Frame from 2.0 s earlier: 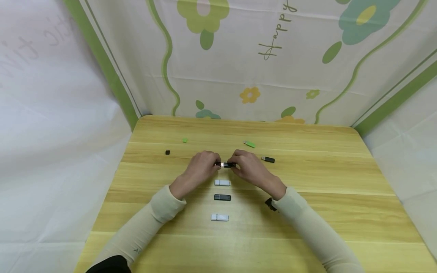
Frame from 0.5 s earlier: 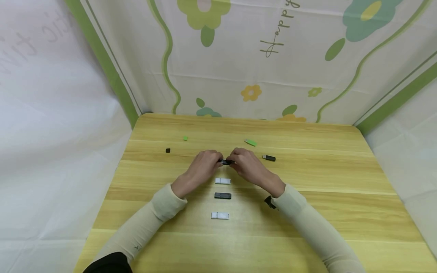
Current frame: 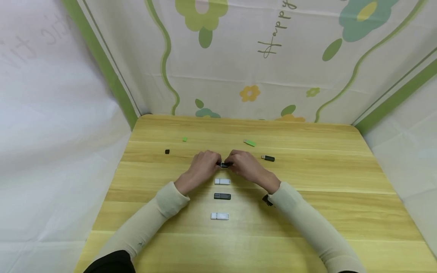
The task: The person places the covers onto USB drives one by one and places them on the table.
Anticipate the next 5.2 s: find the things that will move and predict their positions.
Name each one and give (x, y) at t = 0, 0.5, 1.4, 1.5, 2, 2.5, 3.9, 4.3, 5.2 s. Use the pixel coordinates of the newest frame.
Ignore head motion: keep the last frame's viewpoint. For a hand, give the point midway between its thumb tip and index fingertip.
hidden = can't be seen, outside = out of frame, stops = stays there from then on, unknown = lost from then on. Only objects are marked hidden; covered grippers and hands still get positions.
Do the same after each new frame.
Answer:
plain black USB drive: (269, 159) (269, 159) (269, 159) (269, 159) (269, 159) (268, 159) (267, 156) (264, 155) (249, 150)
black USB cap: (167, 152) (167, 152) (167, 152) (167, 152) (167, 152) (167, 151) (171, 150) (179, 149) (204, 149)
left hand: (219, 167) (216, 171) (209, 167) (203, 161) (177, 151) (167, 152) (170, 152) (179, 151) (205, 151)
right hand: (227, 167) (226, 170) (236, 168) (242, 167) (268, 159) (273, 160) (271, 158) (268, 156) (253, 152)

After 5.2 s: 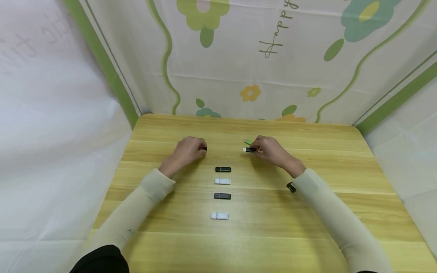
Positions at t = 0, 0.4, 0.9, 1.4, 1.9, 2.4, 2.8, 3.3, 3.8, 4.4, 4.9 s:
plain black USB drive: (250, 150) (242, 149) (230, 150) (227, 152) (227, 153) (227, 153) (227, 152) (226, 153) (226, 157) stops
black USB cap: (205, 149) (212, 150) (216, 151) (218, 152) (220, 152) (221, 152) (221, 152) (221, 153) (222, 157) stops
left hand: (205, 151) (212, 152) (216, 152) (219, 153) (220, 153) (221, 153) (222, 153) (220, 154) (219, 158) (213, 151) (190, 141)
right hand: (253, 152) (245, 151) (233, 152) (229, 154) (228, 155) (228, 154) (228, 154) (228, 153) (228, 157) (236, 150) (250, 143)

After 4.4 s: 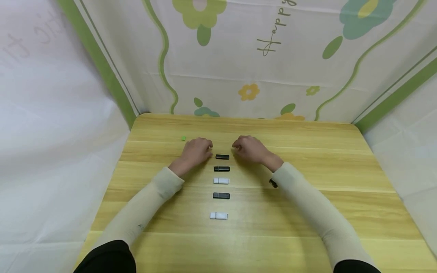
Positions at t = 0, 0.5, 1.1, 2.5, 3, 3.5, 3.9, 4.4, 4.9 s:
green USB drive: (251, 142) (251, 142) (249, 142) (244, 143) (234, 143) (227, 143) (225, 143) stops
green USB cap: (183, 139) (182, 138) (182, 138) (196, 140) (206, 142) (212, 143) (216, 143) stops
left hand: (211, 150) (188, 141) (181, 139) (196, 143) (203, 146) (211, 146) (216, 146) stops
right hand: (235, 150) (248, 142) (252, 143) (247, 144) (237, 145) (230, 145) (227, 145) stops

